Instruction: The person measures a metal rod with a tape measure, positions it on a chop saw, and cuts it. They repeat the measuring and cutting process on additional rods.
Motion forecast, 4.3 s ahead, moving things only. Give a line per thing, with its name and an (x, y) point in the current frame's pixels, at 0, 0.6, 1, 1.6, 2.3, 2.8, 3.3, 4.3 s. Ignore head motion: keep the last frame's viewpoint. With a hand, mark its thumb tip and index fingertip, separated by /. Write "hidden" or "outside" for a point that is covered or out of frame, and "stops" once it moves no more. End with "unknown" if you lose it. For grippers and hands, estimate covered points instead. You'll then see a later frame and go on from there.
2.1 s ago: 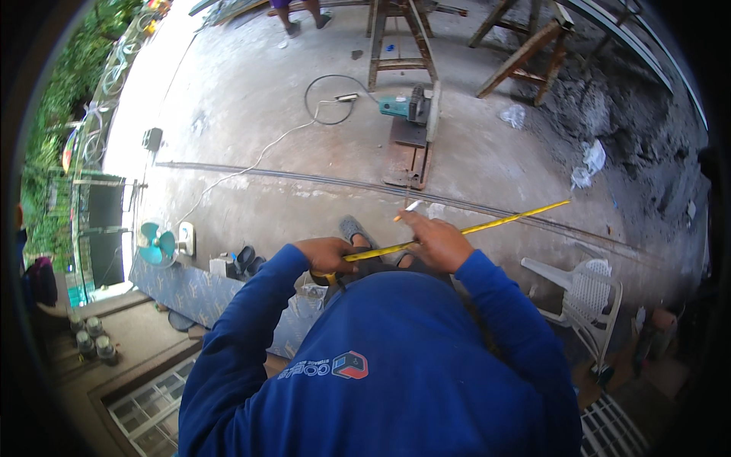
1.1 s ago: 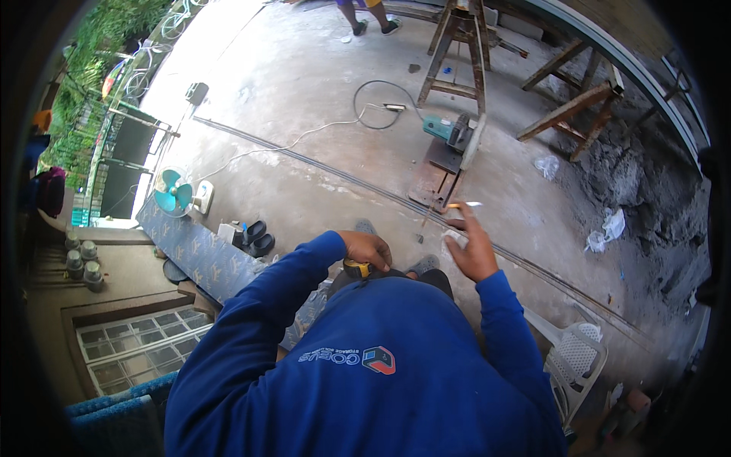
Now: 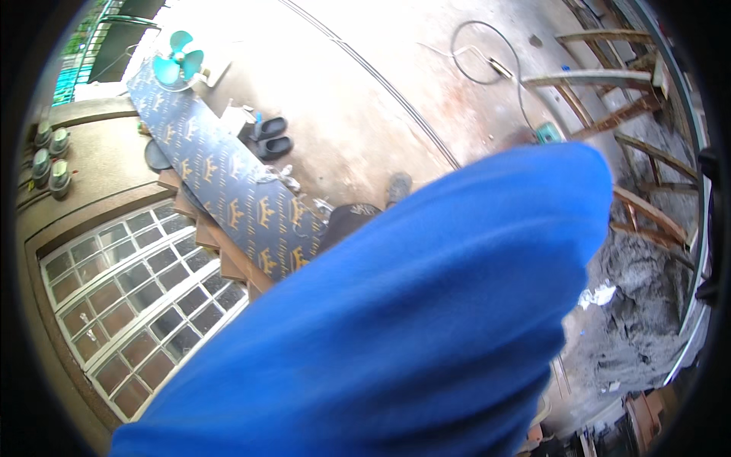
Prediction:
yellow tape measure: hidden hidden (333, 251) (363, 260) hidden hidden hidden (374, 144)
lit white cigarette: hidden (480, 315) (483, 286) (485, 233) (464, 140) (469, 140) hidden hidden
left hand: (512, 260)/(507, 244) (369, 240)/(358, 230) (357, 258)/(350, 253) (387, 266)/(375, 261) (370, 155)/(372, 148) (381, 133)/(380, 124) (432, 122)/(432, 116) (441, 157)/(444, 145)
right hand: (453, 332)/(470, 322) (460, 318)/(480, 311) (467, 296)/(486, 286) (481, 246)/(490, 228) (486, 167)/(484, 133) (479, 173)/(483, 137) (511, 231)/(512, 230) (492, 231)/(501, 229)

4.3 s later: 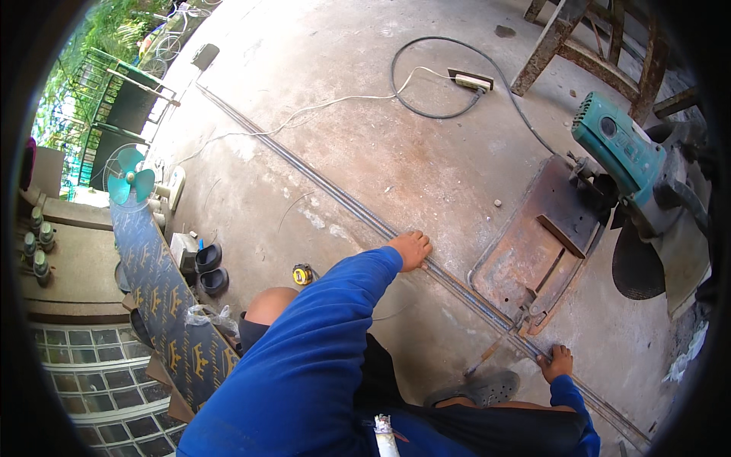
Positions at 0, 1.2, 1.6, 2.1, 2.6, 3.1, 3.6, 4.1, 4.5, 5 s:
long steel rebar rod: (451, 287) (467, 316) (462, 326) (463, 321) (454, 328) (445, 334) (441, 342) (440, 356) (434, 371) (502, 294)
left hand: (424, 270)/(425, 248) (408, 276)/(413, 264) (404, 285)/(406, 274) (407, 284)/(412, 274) (400, 294)/(401, 286) (391, 304)/(394, 297) (385, 309)/(390, 302) (381, 317)/(382, 310) (369, 329)/(370, 319) (433, 258)/(425, 243)
right hand: (537, 362)/(552, 353) (517, 369)/(525, 358) (514, 369)/(522, 363) (464, 386)/(472, 373) (466, 384)/(470, 383) (475, 370)/(481, 370) (482, 383)/(494, 372) (484, 410)/(489, 395) (483, 422)/(486, 413) (545, 349)/(552, 348)

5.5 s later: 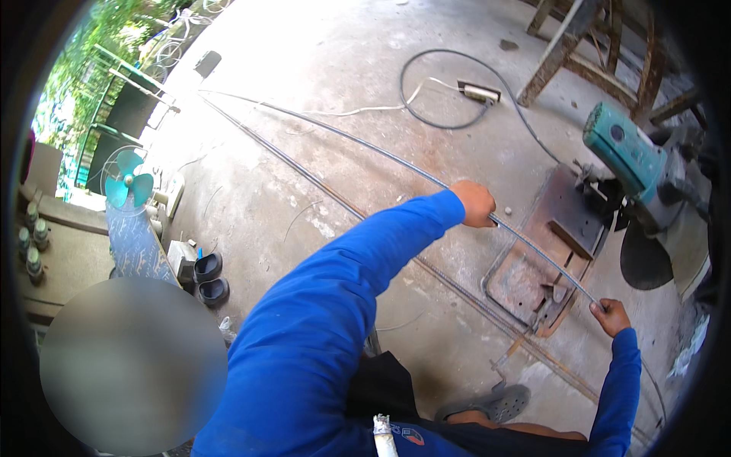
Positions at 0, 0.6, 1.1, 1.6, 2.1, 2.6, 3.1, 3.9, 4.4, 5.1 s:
long steel rebar rod: (520, 236) (513, 226) (519, 235) (507, 227) (500, 216) (517, 234) (544, 237) (547, 237) (545, 238) (546, 227)
teal chop saw: (611, 200) (611, 200) (611, 200) (611, 200) (611, 200) (611, 200) (611, 200) (611, 200) (611, 200) (638, 197)
left hand: (491, 229)/(480, 215) (470, 202)/(463, 197) (481, 210)/(477, 207) (465, 193)/(461, 192) (456, 186)/(453, 186) (452, 184)/(445, 177) (476, 189)/(470, 179) (486, 187)/(479, 181) (483, 188)/(474, 182) (515, 214)/(506, 199)
right hand: (593, 310)/(604, 319) (594, 307)/(601, 316) (596, 315)/(602, 323) (584, 300)/(593, 303) (585, 299)/(593, 298) (582, 299)/(589, 303) (590, 285)/(595, 289) (598, 288)/(603, 290) (600, 293)/(605, 288) (681, 120)/(688, 124)

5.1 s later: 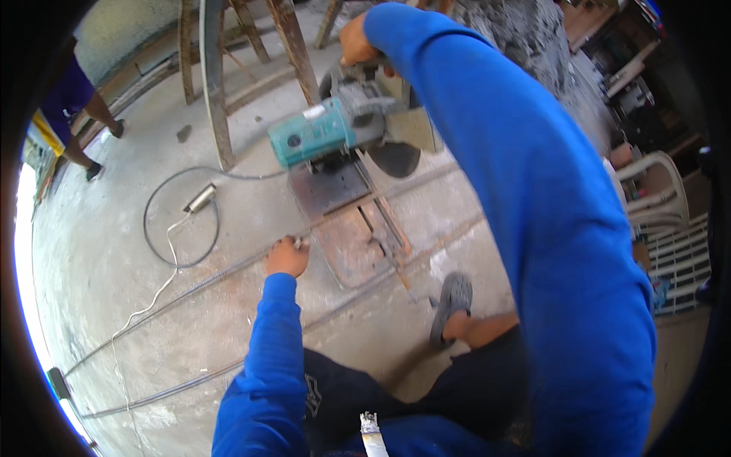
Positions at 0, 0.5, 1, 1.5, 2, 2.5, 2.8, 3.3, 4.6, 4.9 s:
long steel rebar rod: (326, 221) (315, 224) (305, 229) (291, 236) (285, 238) (287, 239) (285, 239) hidden (282, 241) (280, 241)
teal chop saw: (348, 137) (344, 173) (354, 188) (360, 200) (358, 199) (361, 200) (359, 203) stops
left hand: (303, 243)/(288, 241) (325, 251)/(317, 246) (253, 257)/(244, 249) (264, 271)/(251, 262) (262, 265)/(249, 262) (262, 266)/(249, 262) (257, 271)/(246, 269) unknown
right hand: (330, 58)/(340, 46) (361, 97)/(391, 98) (382, 141)/(403, 140) (386, 186)/(405, 179) (385, 180)/(406, 184) (387, 181)/(407, 182) (389, 197)/(406, 193) (392, 206)/(407, 195) stops

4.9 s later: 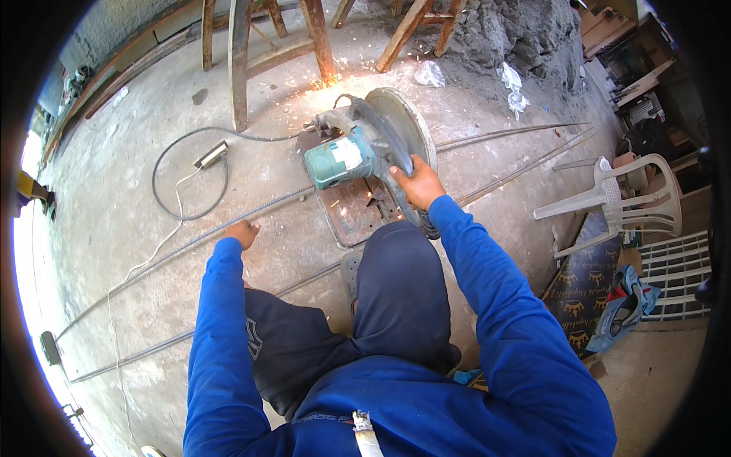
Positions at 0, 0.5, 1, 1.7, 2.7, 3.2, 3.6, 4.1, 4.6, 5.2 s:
long steel rebar rod: (286, 198) (285, 196) (286, 197) (284, 198) (289, 200) (285, 205) (178, 257) stops
teal chop saw: (365, 162) (366, 161) (367, 163) (366, 164) (366, 128) (363, 126) (368, 131) (374, 126) (356, 138) (356, 138)
left hand: (258, 225)/(247, 226) (257, 227)/(247, 229) (259, 224)/(249, 228) (260, 224)/(249, 228) (253, 215)/(244, 211) (264, 217)/(252, 208) (245, 275)/(239, 272) (266, 357)/(253, 357) (246, 316)/(246, 317) (250, 334)/(223, 329)
right hand: (392, 169)/(411, 161) (394, 170)/(408, 165) (394, 172)/(409, 165) (393, 173)/(405, 167) (370, 74)/(389, 85) (372, 66)/(390, 80) (395, 58)/(411, 75) (411, 53)/(427, 65) (347, 89)/(346, 73) (265, 220)/(272, 211)

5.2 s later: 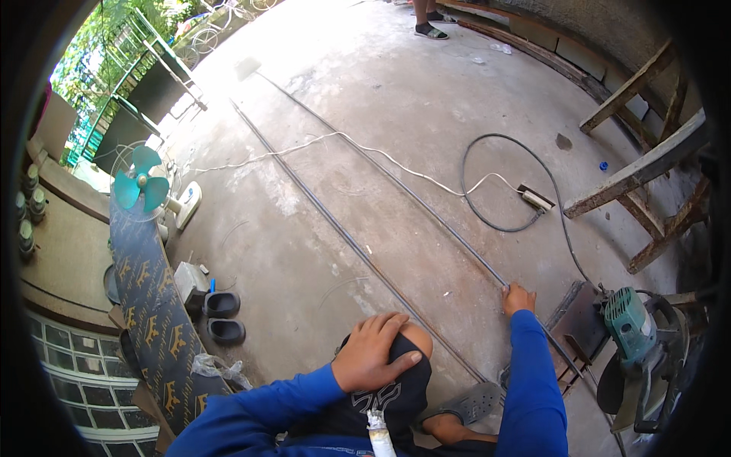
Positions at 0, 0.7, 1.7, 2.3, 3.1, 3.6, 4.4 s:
long steel rebar rod: (428, 210) (405, 260) outside hidden hidden hidden hidden
left hand: (415, 355)/(403, 316) (381, 219)/(396, 228) (431, 450)/outside outside unknown
right hand: (504, 289)/(513, 290) (523, 416)/(525, 430) unknown

